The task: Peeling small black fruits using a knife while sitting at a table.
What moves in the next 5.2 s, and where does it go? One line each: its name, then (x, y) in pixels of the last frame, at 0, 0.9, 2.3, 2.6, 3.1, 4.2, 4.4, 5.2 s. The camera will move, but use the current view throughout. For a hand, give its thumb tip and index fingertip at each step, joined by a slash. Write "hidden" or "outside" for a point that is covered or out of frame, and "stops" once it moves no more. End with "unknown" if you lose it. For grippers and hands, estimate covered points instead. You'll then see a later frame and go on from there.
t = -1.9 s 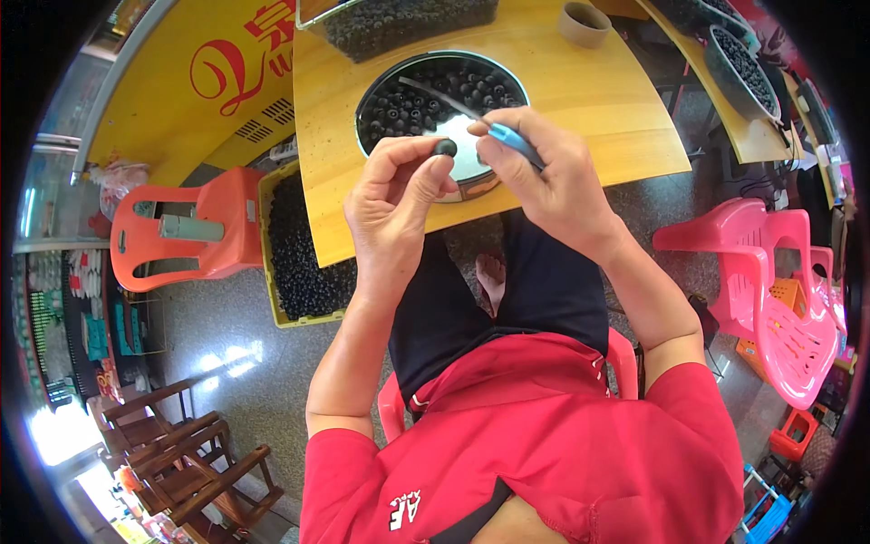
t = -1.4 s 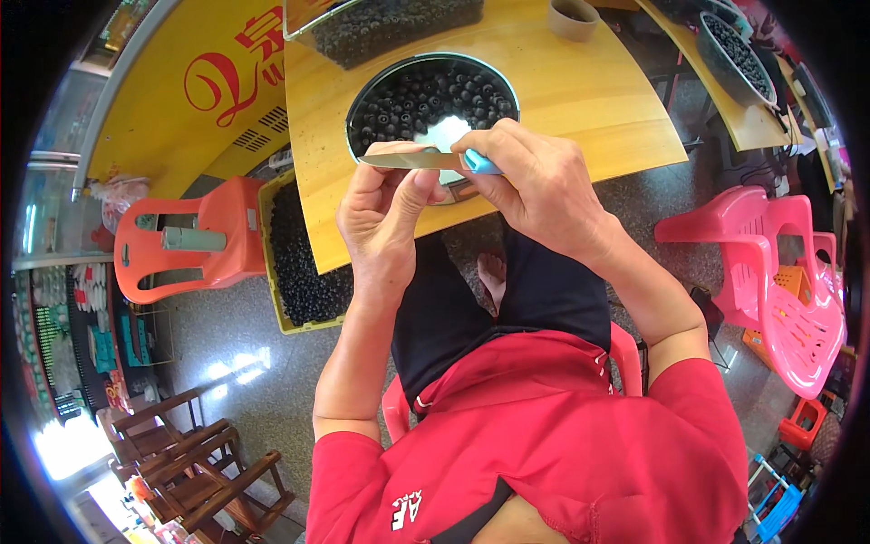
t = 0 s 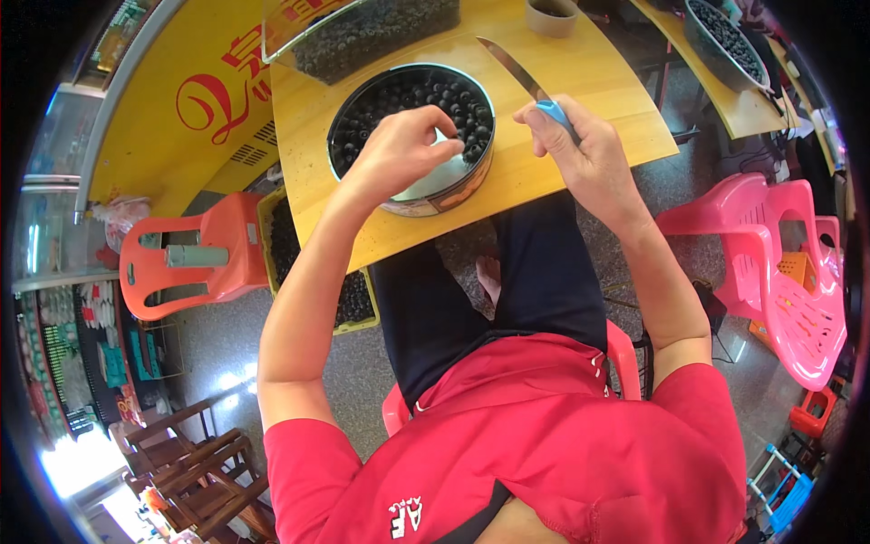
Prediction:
knife with blue handle: (536, 92) (454, 97) (451, 99) (426, 167) (429, 173) (413, 123) (432, 109) (571, 70)
small black fruit: hidden (359, 174) (377, 187) (370, 188) (364, 197) (346, 216) hidden hidden
small black fruit: (458, 137) (414, 146) (416, 165) (410, 161) (408, 169) (390, 188) (301, 202) hidden
left hand: (455, 147)/(447, 137) (418, 164)/(403, 149) (423, 180)/(415, 162) (410, 180)/(401, 160) (413, 185)/(402, 166) (397, 201)/(380, 183) (300, 219)/(295, 203) (270, 276)/(270, 274)
right hand: (533, 116)/(527, 122) (432, 139)/(429, 141) (439, 143)/(437, 145) (451, 174)/(455, 154) (455, 173)/(455, 153) (402, 175)/(403, 185) (428, 151)/(423, 163) (555, 89)/(549, 96)

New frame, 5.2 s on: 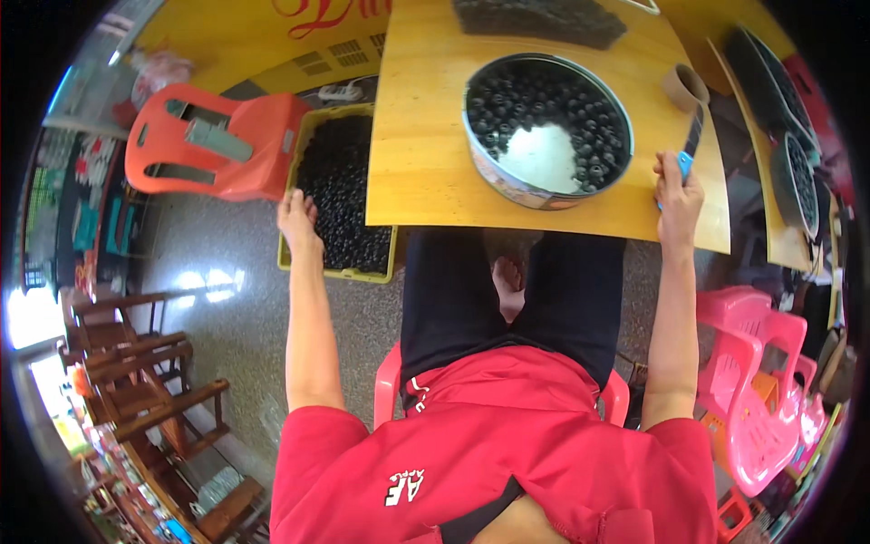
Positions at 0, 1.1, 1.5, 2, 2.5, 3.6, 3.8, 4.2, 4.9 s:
knife with blue handle: (689, 147) (676, 151) (647, 129) (643, 129) (645, 130) (585, 172) (589, 151) (628, 142) (660, 152)
small black fruit: hidden (570, 128) (590, 166) (584, 161) (591, 161) (579, 156) (573, 165) (585, 172) hidden
left hand: (299, 189)/(297, 186) (574, 148)/(572, 119) (581, 182)/(593, 153) (576, 178)/(588, 144) (585, 178)/(583, 157) (575, 170)/(574, 149) (571, 179)/(572, 158) (577, 191)/(584, 164) (533, 95)/(525, 100)
right hand: (669, 154)/(659, 155) (654, 160)/(642, 159) (616, 153)/(603, 147) (607, 151)/(593, 143) (616, 157)/(600, 147) (606, 189)/(616, 170) (610, 175)/(618, 161) (610, 180)/(596, 180) unknown

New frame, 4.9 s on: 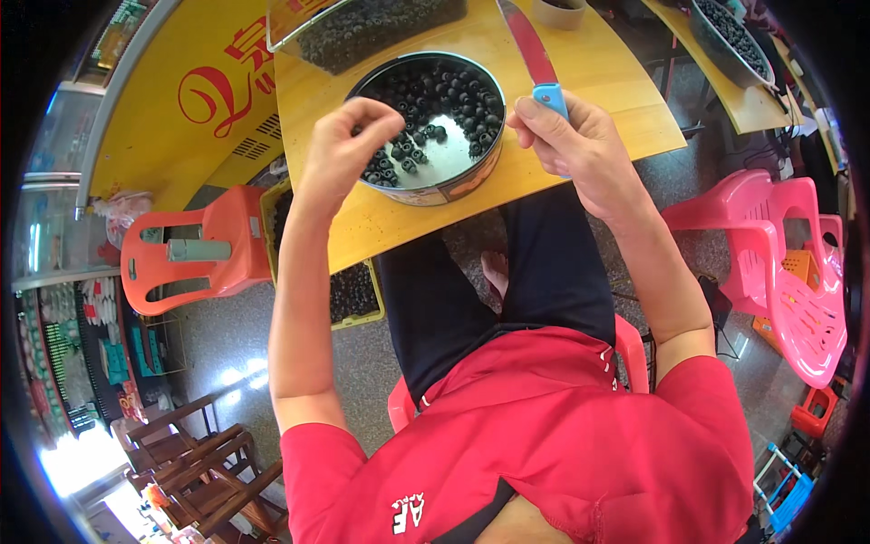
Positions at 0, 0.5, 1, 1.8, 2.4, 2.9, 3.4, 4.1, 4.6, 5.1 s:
knife with blue handle: (508, 90) (539, 83) (474, 81) (483, 57) (482, 55) (478, 56) (447, 139) (456, 138) (450, 143) (448, 140)
small black fruit: hidden (424, 135) (447, 117) (442, 108) (446, 109) (442, 118) (428, 131) (435, 131) (429, 134) (428, 133)
left hand: (384, 110)/(385, 116) (423, 145)/(416, 132) (450, 136)/(434, 109) (422, 102)/(442, 91) (443, 123)/(443, 107) (443, 132)/(442, 113) (423, 147)/(420, 129) (435, 150)/(429, 131) (429, 153)/(425, 136) (423, 149)/(422, 132)

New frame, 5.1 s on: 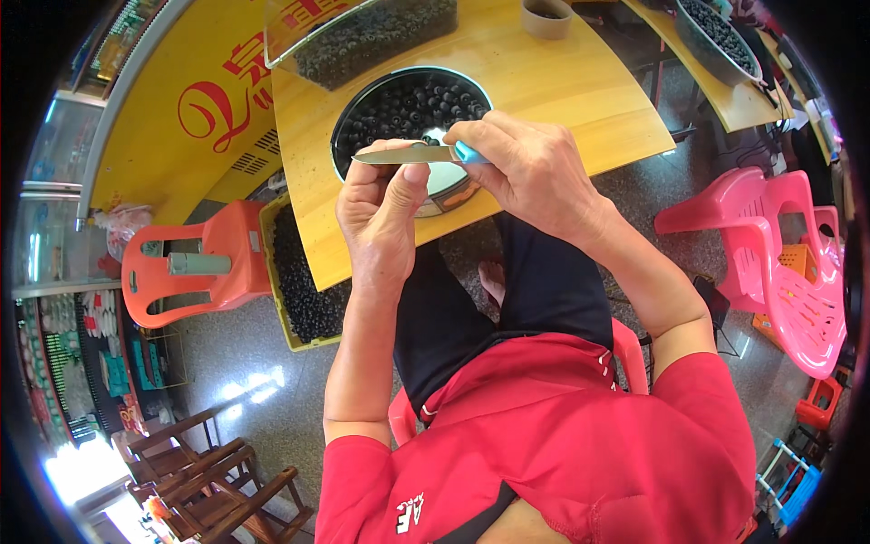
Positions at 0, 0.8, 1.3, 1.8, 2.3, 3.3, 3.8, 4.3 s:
knife with blue handle: (439, 154) (431, 110) (418, 158) (421, 173) (425, 125) (410, 184) (412, 183) (402, 137)
small black fruit: (419, 147) (417, 164) (403, 165) (406, 165) (404, 168) (401, 173) (396, 183) (390, 192)
left hand: (414, 163)/(413, 146) (418, 181)/(406, 163) (400, 181)/(395, 161) (404, 187)/(397, 164) (423, 185)/(410, 169) (405, 193)/(395, 174) (392, 213)/(382, 196) (399, 204)/(386, 188)
right hand: (468, 156)/(464, 135) (423, 151)/(432, 165) (439, 169)/(446, 157) (455, 160)/(449, 144) (427, 173)/(437, 167) (443, 177)/(433, 160) (451, 162)/(435, 150) (397, 181)/(403, 187)

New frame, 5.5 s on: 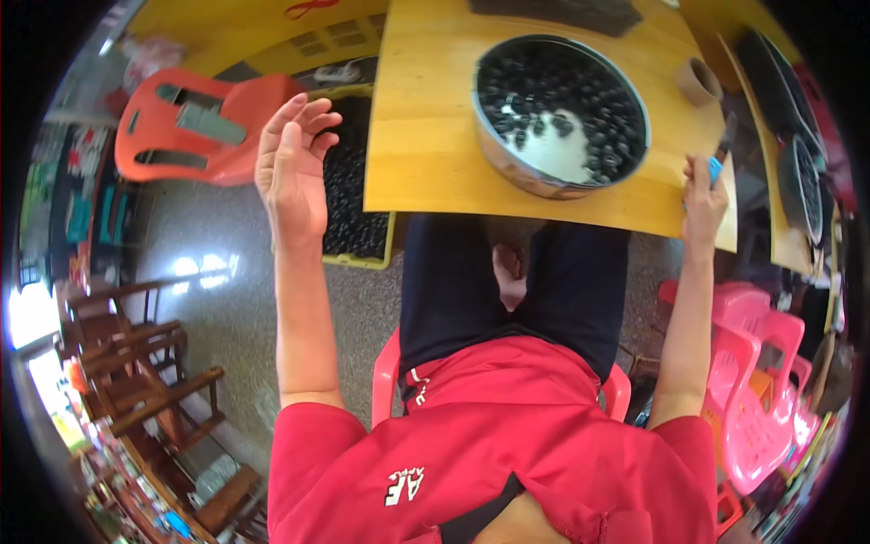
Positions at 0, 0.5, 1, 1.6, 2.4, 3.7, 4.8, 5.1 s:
knife with blue handle: (719, 154) (715, 161) (703, 160) (662, 114) (673, 103) (614, 152) (644, 120) (675, 127)
small black fruit: hidden hidden (595, 108) (615, 124) (611, 144) (607, 134) (606, 151) (527, 108)
left hand: (293, 128)/(307, 99) (561, 128)/(565, 119) (593, 119)/(597, 106) (607, 133)/(605, 107) (603, 158)/(606, 138) (604, 146)/(602, 128) (595, 159)/(596, 140) (527, 79)/(539, 80)
right hand: (699, 158)/(690, 158) (696, 161)/(685, 161) (689, 160)/(676, 166) (631, 139)/(624, 131) (642, 135)/(626, 134) (631, 172)/(641, 153) (634, 148)/(617, 162) (659, 148)/(638, 157)

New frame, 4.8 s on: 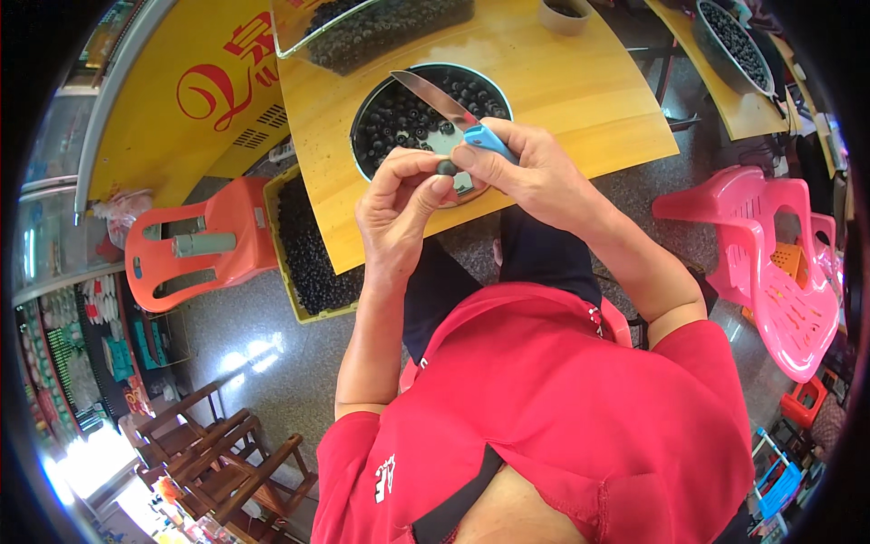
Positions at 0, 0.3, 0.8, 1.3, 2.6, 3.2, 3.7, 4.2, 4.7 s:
knife with blue handle: (465, 121) (505, 101) (504, 98) (503, 95) (460, 142) (458, 160) (476, 125) (471, 112) (443, 164)
small black fruit: (447, 167) (380, 169) (394, 158) (409, 147) hidden hidden hidden hidden hidden
small black fruit: hidden hidden hidden (459, 130) (435, 148) (442, 151) (435, 162) (442, 164) (434, 154)
left hand: (444, 178)/(439, 161) (370, 148)/(378, 143) (419, 153)/(416, 138) (466, 145)/(445, 129) (432, 162)/(427, 144) (443, 169)/(433, 148) (437, 176)/(427, 165) (448, 175)/(437, 160) (427, 168)/(423, 146)
right hand: (462, 155)/(463, 168) (494, 133)/(489, 147) unknown

